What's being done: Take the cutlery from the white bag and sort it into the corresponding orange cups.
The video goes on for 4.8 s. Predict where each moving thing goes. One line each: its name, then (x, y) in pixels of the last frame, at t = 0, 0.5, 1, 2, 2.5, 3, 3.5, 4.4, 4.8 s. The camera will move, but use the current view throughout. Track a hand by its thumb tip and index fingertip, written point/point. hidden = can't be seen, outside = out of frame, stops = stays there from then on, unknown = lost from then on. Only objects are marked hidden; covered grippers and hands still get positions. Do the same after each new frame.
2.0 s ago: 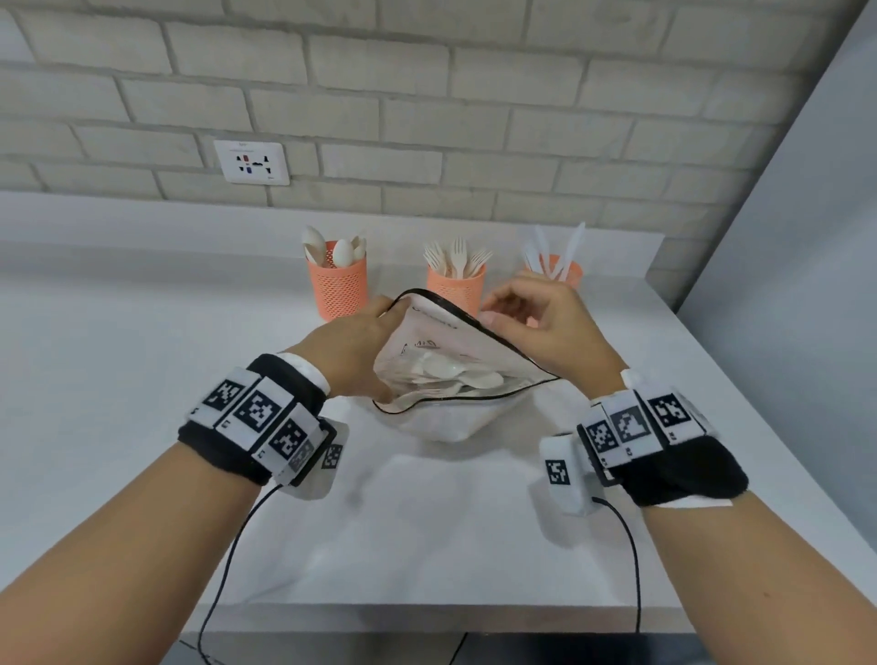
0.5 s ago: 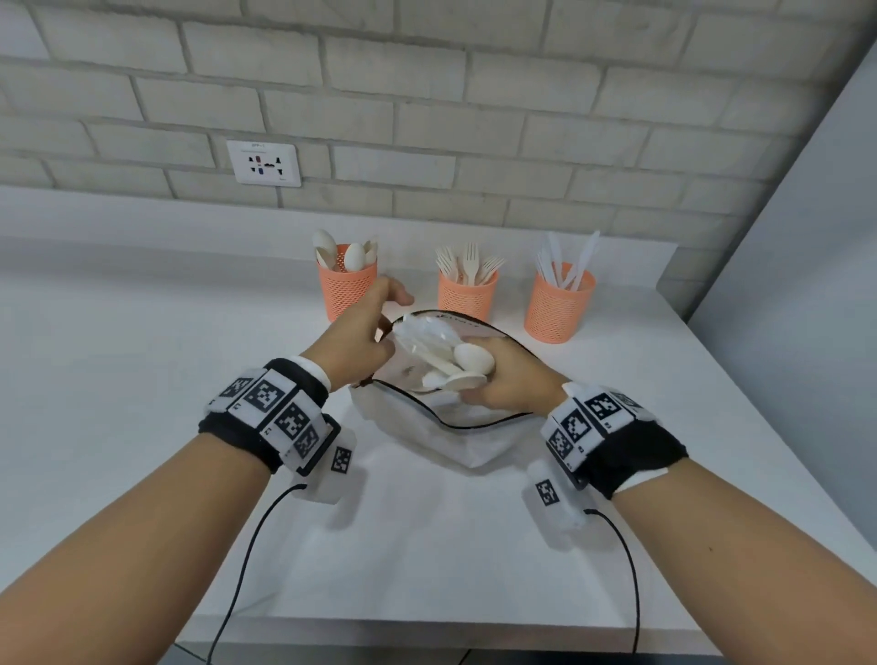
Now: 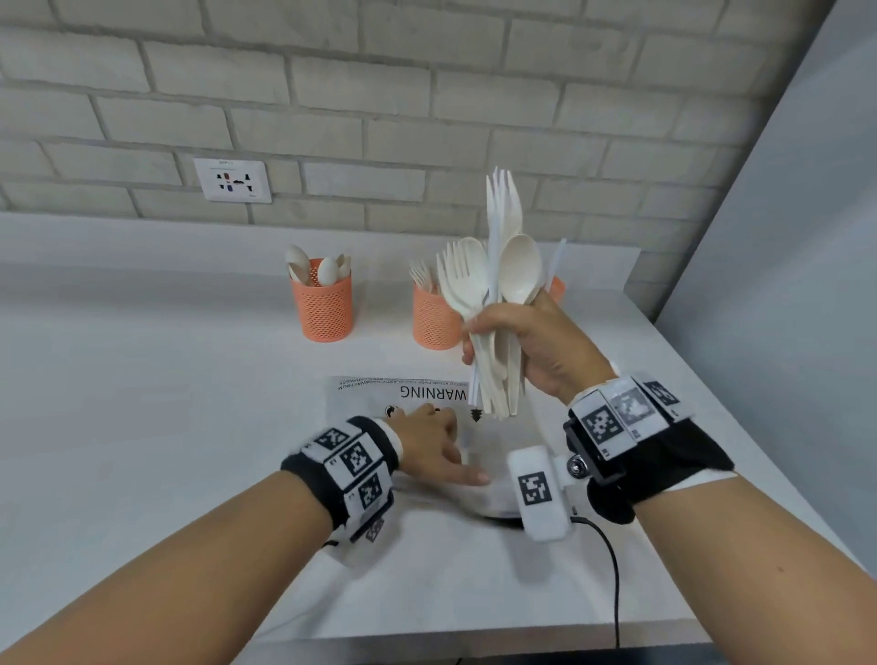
white zip bag: (432, 439) (413, 441) (427, 456) stops
bunch of mixed white plastic cutlery: (496, 302) (491, 345) (445, 317) (402, 277) (382, 273) (403, 272) (408, 286) (416, 283) (418, 283)
left hand: (487, 476)/(457, 477) (385, 478)/(385, 462) (462, 374)/(441, 318) (435, 306)/(446, 284) (416, 305)/(430, 286) (432, 293)/(433, 278) (438, 308)/(436, 285) (425, 322)/(417, 285) (426, 320)/(417, 288)
right hand: (465, 327)/(460, 314) (465, 353)/(461, 343) (419, 328)/(409, 314) (397, 262)/(392, 278) (396, 243)/(378, 270) (423, 250)/(413, 276) (422, 289)/(428, 268) (441, 214)/(442, 225) (430, 197)/(439, 237)

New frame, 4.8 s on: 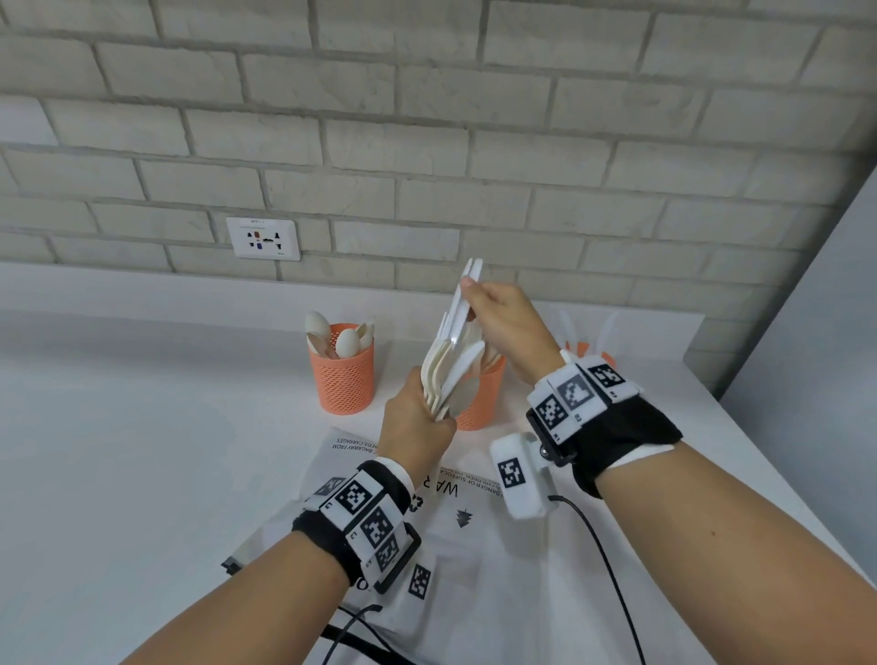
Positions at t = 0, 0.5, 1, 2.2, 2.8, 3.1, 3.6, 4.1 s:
bunch of mixed white plastic cutlery: (441, 377) (414, 380) (407, 374) (401, 377) (404, 385) (400, 388) (402, 378) (394, 371)
bunch of white plastic knives: (458, 308) (499, 280) (480, 367) (469, 399) (490, 391) (494, 305) (426, 367) (436, 356)
left hand: (451, 410)/(443, 371) (428, 417)/(416, 371) (439, 390)/(439, 364) (442, 388)/(430, 358) (439, 393)/(432, 359) (430, 394)/(422, 370) (434, 383)/(426, 356) (430, 370)/(428, 352)
right hand: (460, 275)/(469, 318) (526, 238)/(518, 254) (484, 325)/(479, 341) (459, 348)/(450, 362) (466, 324)/(455, 339) (511, 285)/(514, 292) (435, 380)/(427, 386) (413, 381)/(415, 373)

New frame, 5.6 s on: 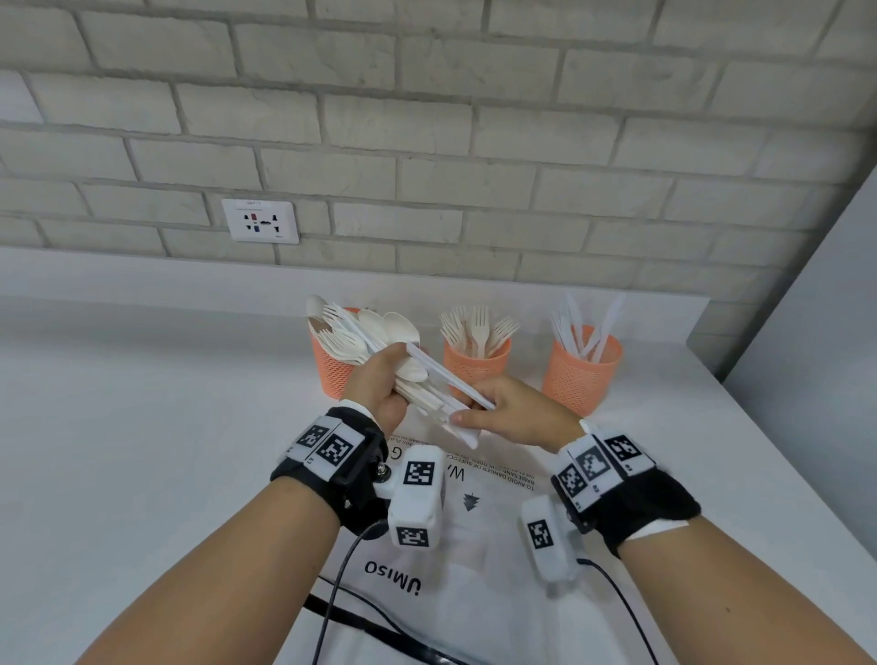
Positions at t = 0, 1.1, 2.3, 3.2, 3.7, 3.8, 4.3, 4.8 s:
bunch of mixed white plastic cutlery: (391, 363) (403, 370) (432, 376) (469, 357) (474, 347) (476, 347) (478, 366) (465, 372)
bunch of white plastic knives: (449, 378) (467, 368) (488, 342) (671, 235) (577, 331) (587, 328) stops
left hand: (414, 349)/(417, 348) (437, 343)/(441, 358) (464, 366)/(477, 360) (501, 352)/(510, 347) (511, 363)/(510, 345) (512, 365)/(513, 342) (514, 374)/(511, 343) (491, 365)/(505, 353)
right hand: (449, 417)/(454, 422) (457, 388)/(445, 374) (465, 387)/(455, 360) (636, 238)/(624, 258) (567, 307)/(568, 309) (567, 289)/(591, 266) (468, 328)/(480, 318) (473, 330)/(463, 316)

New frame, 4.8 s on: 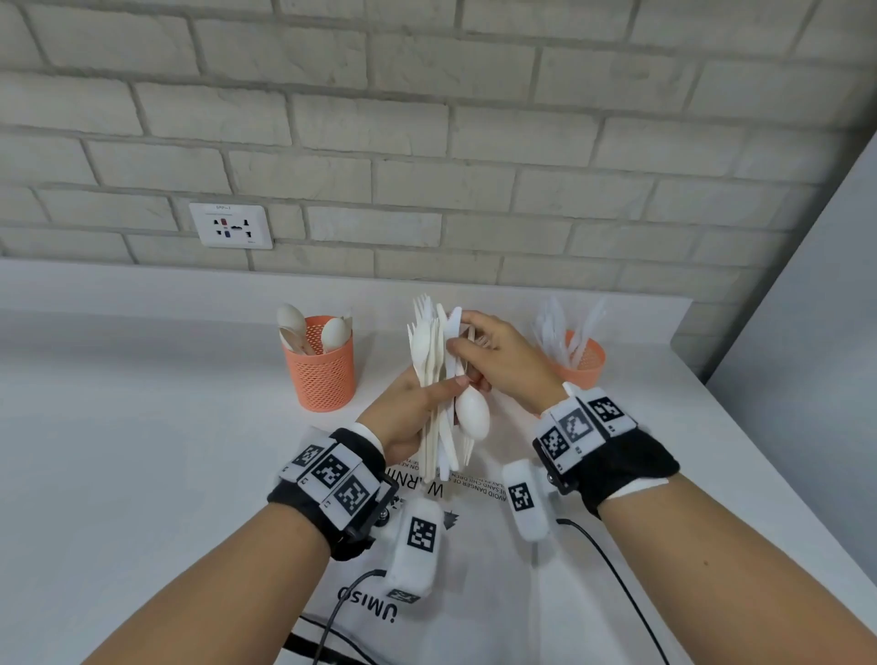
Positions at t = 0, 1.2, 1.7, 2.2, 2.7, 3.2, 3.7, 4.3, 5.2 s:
bunch of mixed white plastic cutlery: (441, 384) (437, 380) (432, 387) (456, 385) (455, 383) (454, 380) (423, 386) (414, 388) (408, 397)
few white plastic knives: hidden (490, 289) (598, 256) (581, 326) (611, 310) (591, 322) (570, 337) (570, 337) hidden
white plastic spoon: (471, 404) hidden (512, 476) (512, 476) (512, 476) (512, 476) (488, 401) hidden hidden
left hand: (468, 377)/(483, 364) (464, 410)/(466, 386) (461, 396)/(463, 388) (483, 390)/(489, 383) (480, 381)/(488, 374) (481, 378)/(492, 362) (453, 379)/(460, 378) (440, 371)/(451, 364) (455, 385)/(452, 370)
right hand: (449, 341)/(439, 326) (479, 273)/(471, 284) (602, 224)/(589, 223) (565, 316)/(572, 312) (608, 284)/(590, 285) (513, 352)/(493, 349) (495, 418)/(497, 417) (433, 360)/(437, 361) (464, 306)/(453, 309)

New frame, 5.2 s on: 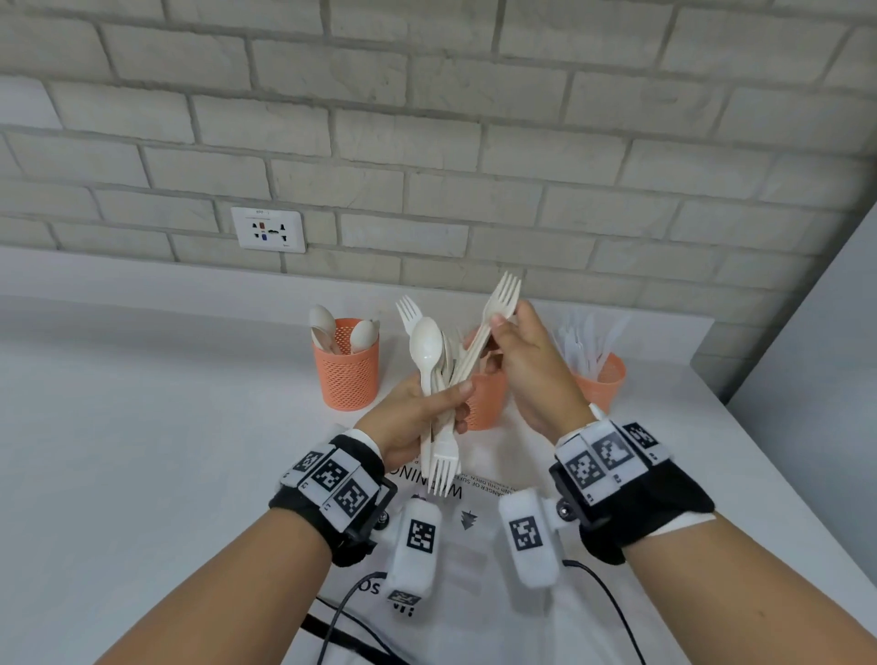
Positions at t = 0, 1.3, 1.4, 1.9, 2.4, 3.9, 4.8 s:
bunch of mixed white plastic cutlery: (436, 398) (421, 379) (428, 382) (442, 396) (406, 378) (419, 393) (413, 371)
bunch of white plastic forks: (486, 326) (491, 352) (497, 334) (514, 283) (526, 283) hidden hidden
left hand: (481, 388)/(478, 373) (441, 388)/(449, 374) (443, 394)/(458, 380) (457, 406)/(462, 398) (427, 374)/(417, 340) (433, 386)/(457, 378) (422, 357)/(444, 353)
right hand: (492, 313)/(482, 315) (465, 374)/(467, 385) (481, 336)/(480, 358) (502, 263)/(494, 274) (529, 261)/(533, 250) (419, 365)/(423, 326) (439, 360)/(429, 348)

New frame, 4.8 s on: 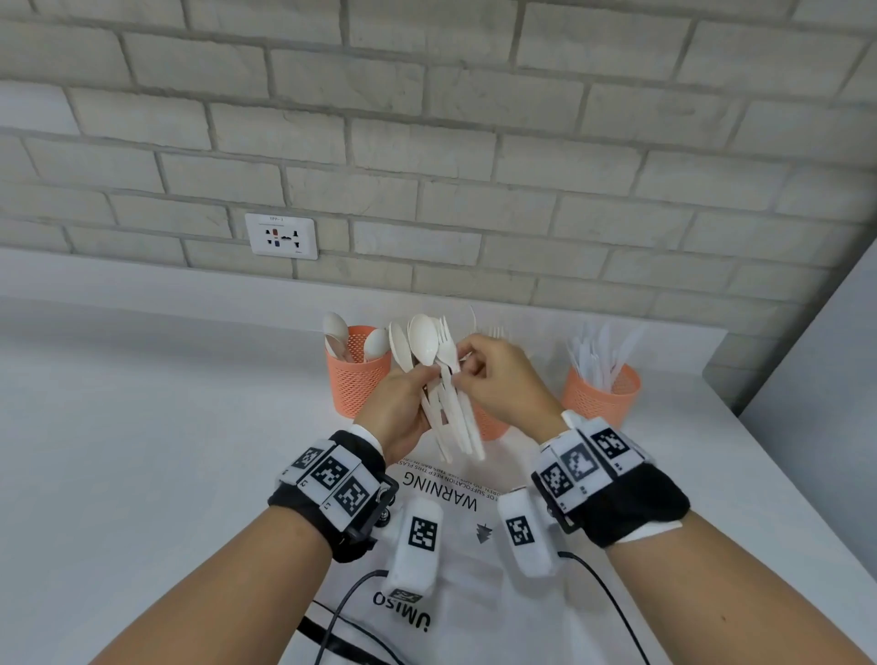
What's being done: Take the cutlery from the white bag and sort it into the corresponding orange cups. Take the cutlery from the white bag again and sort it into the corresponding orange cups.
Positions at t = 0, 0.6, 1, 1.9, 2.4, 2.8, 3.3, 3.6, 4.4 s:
white zip bag: (463, 576) (463, 576) (463, 576) (463, 576) (463, 576) (463, 576) (418, 571) (451, 551) (457, 552)
bunch of mixed white plastic cutlery: (429, 381) (421, 372) (404, 355) (386, 299) (360, 342) (368, 338) stops
left hand: (439, 368)/(461, 364) (434, 362)/(445, 362) (419, 339)/(438, 335) (384, 364)/(329, 298) (387, 365)/(330, 301) (376, 395)/(367, 377) (392, 519)/(377, 520) (377, 478)/(404, 504) (391, 495)/(445, 449)
right hand: (455, 370)/(446, 359) (512, 370)/(508, 366) (409, 389)/(398, 329) (363, 294)/(367, 286) (344, 290)/(359, 312) (390, 366)/(397, 375) (409, 616)/(419, 540) (519, 481)/(511, 479) (474, 589)/(452, 503)

